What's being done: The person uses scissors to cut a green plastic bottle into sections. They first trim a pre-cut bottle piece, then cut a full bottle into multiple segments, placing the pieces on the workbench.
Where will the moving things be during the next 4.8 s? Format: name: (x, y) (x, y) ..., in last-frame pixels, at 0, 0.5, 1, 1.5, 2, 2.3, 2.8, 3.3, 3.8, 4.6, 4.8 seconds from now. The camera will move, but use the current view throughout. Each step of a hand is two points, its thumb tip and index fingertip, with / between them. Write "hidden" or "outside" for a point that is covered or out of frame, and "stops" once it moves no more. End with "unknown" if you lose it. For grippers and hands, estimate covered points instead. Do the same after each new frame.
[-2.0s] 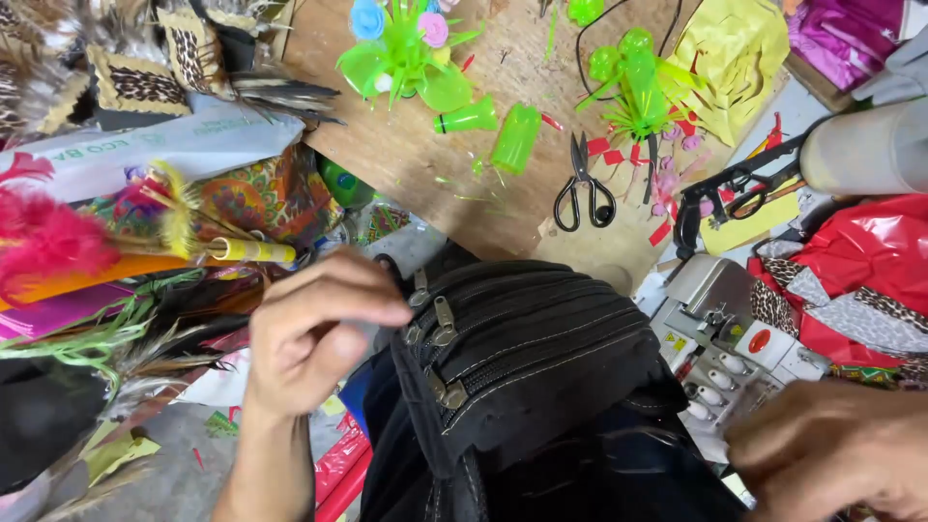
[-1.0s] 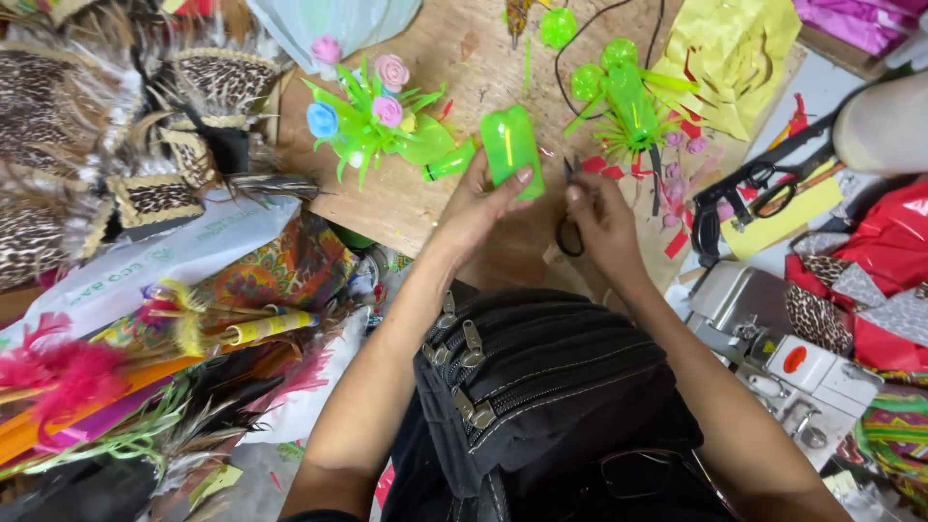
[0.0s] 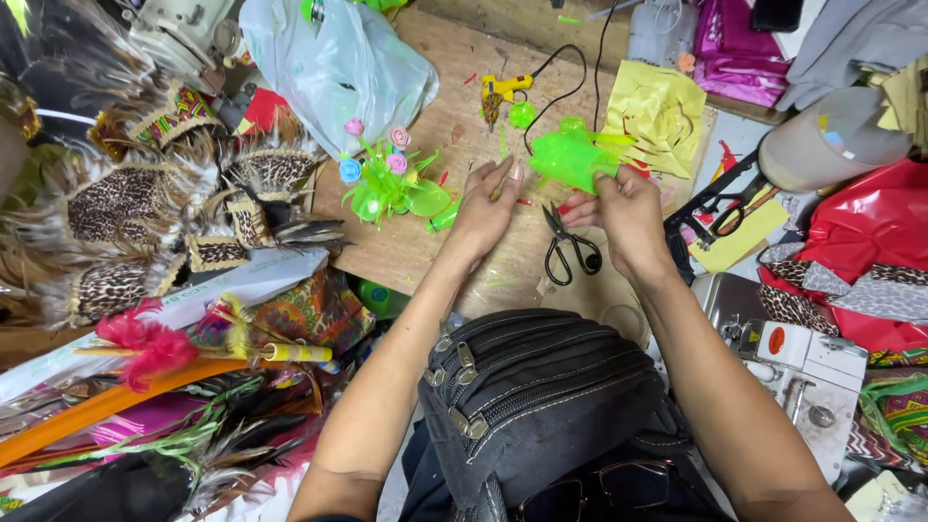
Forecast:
short green plastic bottle section: (568, 161) (554, 176) (552, 188) (517, 201) (485, 205) (472, 215) (453, 183) (438, 126) (464, 213) (499, 262) (520, 212)
black-handled scissors: (564, 242) (564, 242) (564, 242) (564, 242) (564, 242) (561, 239) (589, 194) (543, 246) (559, 270) (562, 281) (562, 281)
green bottle piece slit into strips: (585, 152) (585, 152) (585, 152) (585, 152) (585, 152) (585, 152) (585, 152) (585, 152) (585, 152) (580, 135) (581, 111)
left hand: (520, 168)/(513, 161) (520, 140)/(536, 166) (512, 158)/(525, 161) (497, 173)/(514, 168) (453, 182)/(467, 175) (441, 196)/(461, 189) (413, 168)/(443, 156) (391, 100)/(437, 87) (428, 194)/(464, 187) (487, 245)/(488, 247) (508, 195)/(487, 178)
right hand: (599, 177)/(584, 177) (585, 184)/(567, 199) (584, 190)/(565, 198) (538, 225)/(540, 186) (579, 200)/(576, 190) (561, 267)/(574, 239) (588, 204)/(590, 191) (534, 289)/(541, 235) (538, 278)/(540, 275) (586, 159)/(594, 127) (577, 129)/(595, 103)

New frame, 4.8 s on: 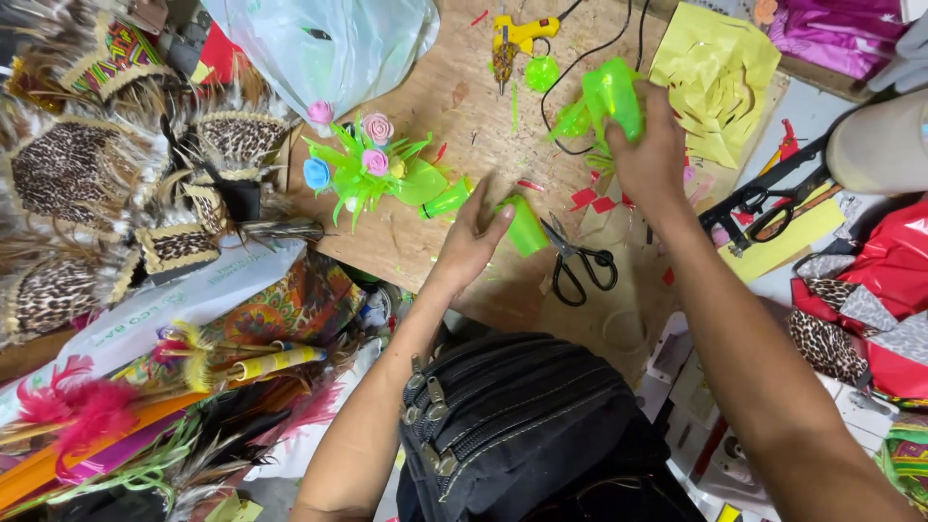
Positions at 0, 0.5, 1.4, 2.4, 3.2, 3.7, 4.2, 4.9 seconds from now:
green bottle piece slit into strips: (613, 101) (567, 231) (502, 286) (500, 297) (512, 284) (533, 274) (532, 283) (510, 295)
left hand: (510, 207)/(489, 173) (533, 217)/(548, 177) (499, 231)/(495, 193) (482, 272)/(493, 233) (517, 306)/(509, 232) (479, 264)/(484, 231) (472, 307)/(483, 273) (460, 310)/(506, 290)
right hand: (606, 121)/(634, 86) (553, 221)/(554, 193) (523, 268)/(513, 260) (534, 292)/(523, 267) (522, 247)/(516, 253) (514, 270)/(511, 277) (519, 269)/(501, 276) (512, 269)/(504, 271)

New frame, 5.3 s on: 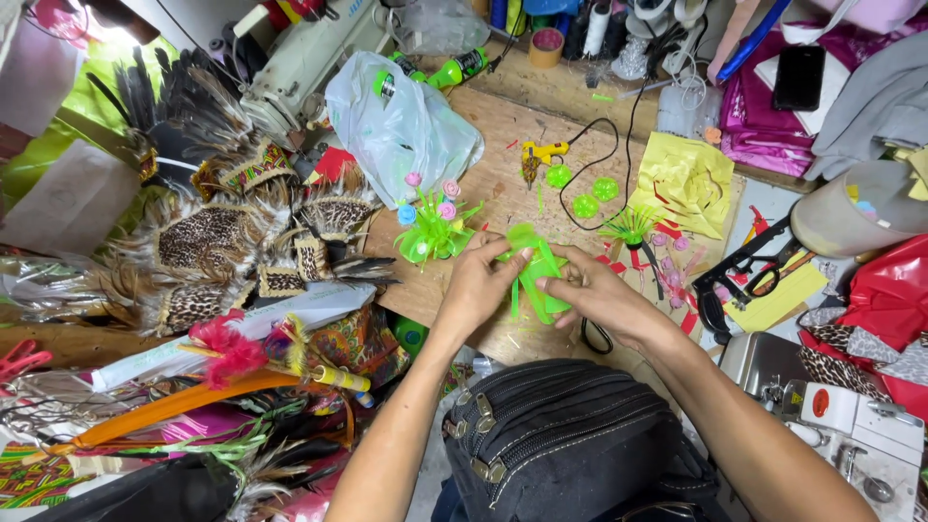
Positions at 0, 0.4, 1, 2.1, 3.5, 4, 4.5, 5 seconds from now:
short green plastic bottle section: hidden hidden hidden (558, 267) (558, 267) (570, 257) (548, 188) (558, 145)
black-handled scissors: (594, 332) (594, 332) (594, 332) (594, 332) (594, 332) (588, 273) (619, 174) (586, 177)
green bottle piece slit into strips: (534, 270) (530, 251) (540, 233) (533, 318) (491, 143) stops
left hand: (528, 255)/(525, 249) (517, 242)/(514, 222) (525, 230)/(519, 189) (516, 281)/(523, 288) (511, 323)/(514, 326) (580, 264)/(564, 223) (527, 154)/(557, 158) (530, 98)/(573, 112)
right hand: (547, 283)/(554, 251) (568, 246)/(560, 226) (561, 259)/(567, 209) (560, 322)/(541, 288) (545, 341)/(545, 330) (599, 330)/(603, 306) (619, 257)/(637, 261) (583, 274)/(586, 254)

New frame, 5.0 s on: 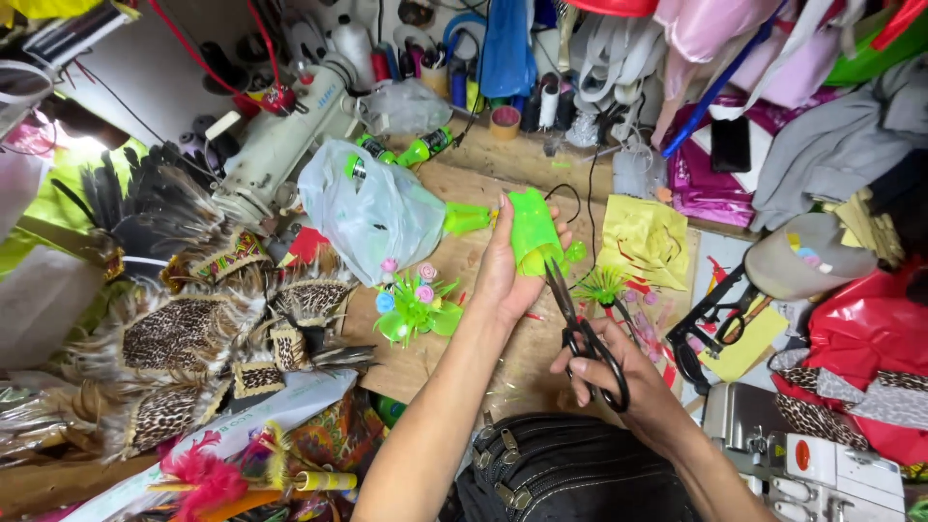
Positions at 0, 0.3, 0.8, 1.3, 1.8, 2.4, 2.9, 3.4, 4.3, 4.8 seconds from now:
short green plastic bottle section: (534, 232) (544, 242) (541, 246) (532, 274) (525, 270) (525, 269) (528, 269) (525, 268) (505, 315) (505, 315)
black-handled scissors: (577, 329) (581, 345) (585, 365) (574, 374) (578, 366) (580, 363) (579, 370) (579, 359) (571, 361) (559, 349)
left hand: (503, 196)/(544, 204) (509, 206)/(561, 211) (517, 221)/(550, 212) (525, 248)/(514, 223) (499, 236)/(534, 242) (492, 242)/(535, 237) (495, 250)/(522, 218) (501, 247)/(522, 237) (478, 247)/(468, 224) (391, 219)/(401, 198)
right hand: (573, 363)/(573, 340) (573, 366)/(566, 373) (579, 386)/(565, 380) (566, 392)/(565, 398) (575, 382)/(552, 391) (579, 379)/(555, 391) (569, 383)/(557, 401) (575, 371)/(559, 386) (570, 377)/(590, 382) (563, 377)/(574, 352)

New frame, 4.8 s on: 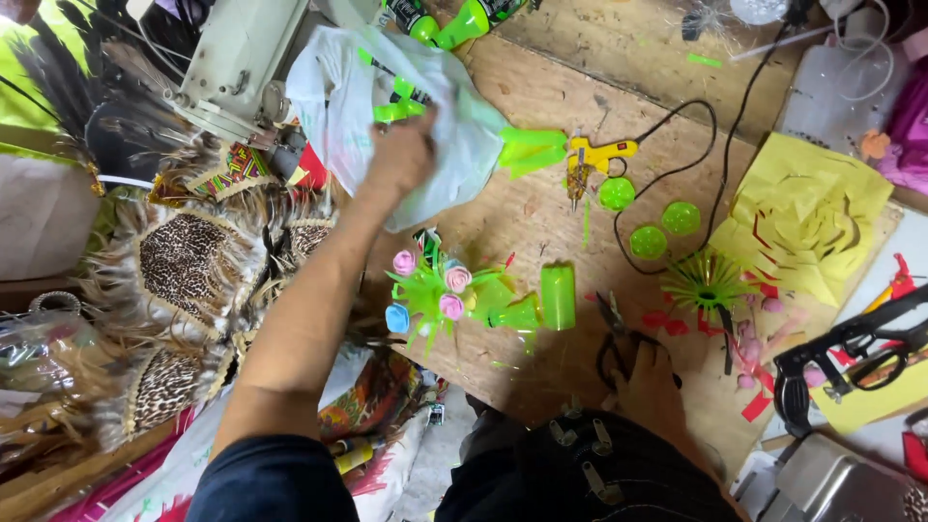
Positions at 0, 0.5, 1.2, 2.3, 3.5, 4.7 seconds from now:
black-handled scissors: (619, 338) (621, 340) (623, 333) outside outside outside
whole green plastic bottle: (400, 104) (380, 50) (326, 141) (429, 429) (452, 430) (430, 460)
black bottle label: hidden hidden (321, 153) (440, 447) (464, 448) (442, 480)
left hand: (424, 147)/(440, 108) (404, 98)/(412, 71) (353, 182)/(314, 125) (407, 443)/(449, 434) (436, 447)/(468, 434) (406, 472)/(445, 463)
right hand: (615, 371)/(638, 343) (616, 375)/(642, 348) (616, 356)/(645, 340) outside outside outside

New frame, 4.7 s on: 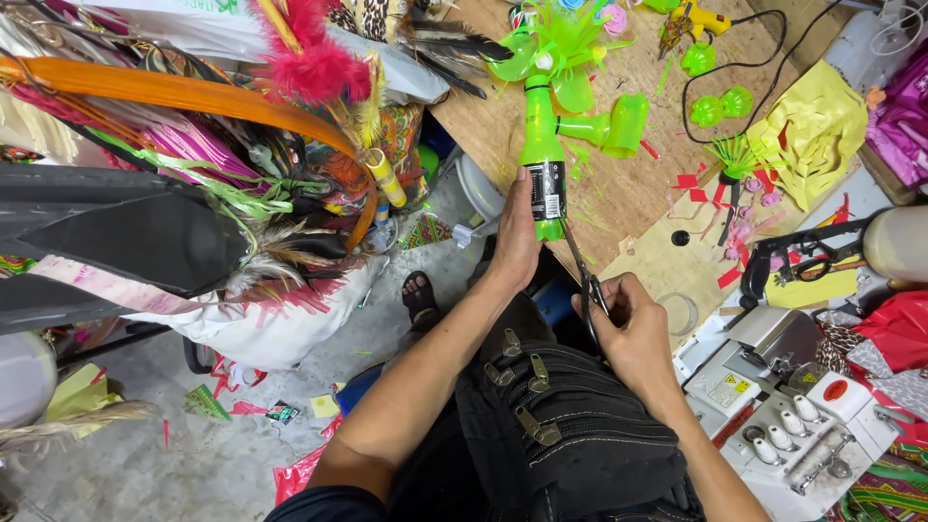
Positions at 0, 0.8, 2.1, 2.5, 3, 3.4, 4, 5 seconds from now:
black-handled scissors: (589, 283) (588, 288) (608, 283) (609, 277) (607, 280) (622, 272) (668, 227) (792, 203)
whole green plastic bottle: (544, 162) (553, 156) (578, 169) (569, 177) (584, 176) (596, 201) (612, 251) (683, 217)
black bottle label: (545, 190) (550, 188) (577, 206) (567, 208) (580, 213) (587, 238) (585, 263) (450, 319)
left hand: (519, 163)/(546, 181) (521, 160)/(556, 172) (552, 178)/(586, 179) (537, 179)/(573, 190) (562, 179)/(589, 187) (574, 204)/(599, 206) (606, 274)/(597, 246) (419, 309)/(425, 306)
right hand: (580, 300)/(599, 303) (599, 297)/(582, 316) (633, 296)/(589, 311) (630, 294)/(589, 302) (630, 295)/(585, 305) (645, 289)/(598, 298) (643, 226)/(648, 242) (730, 214)/(766, 185)

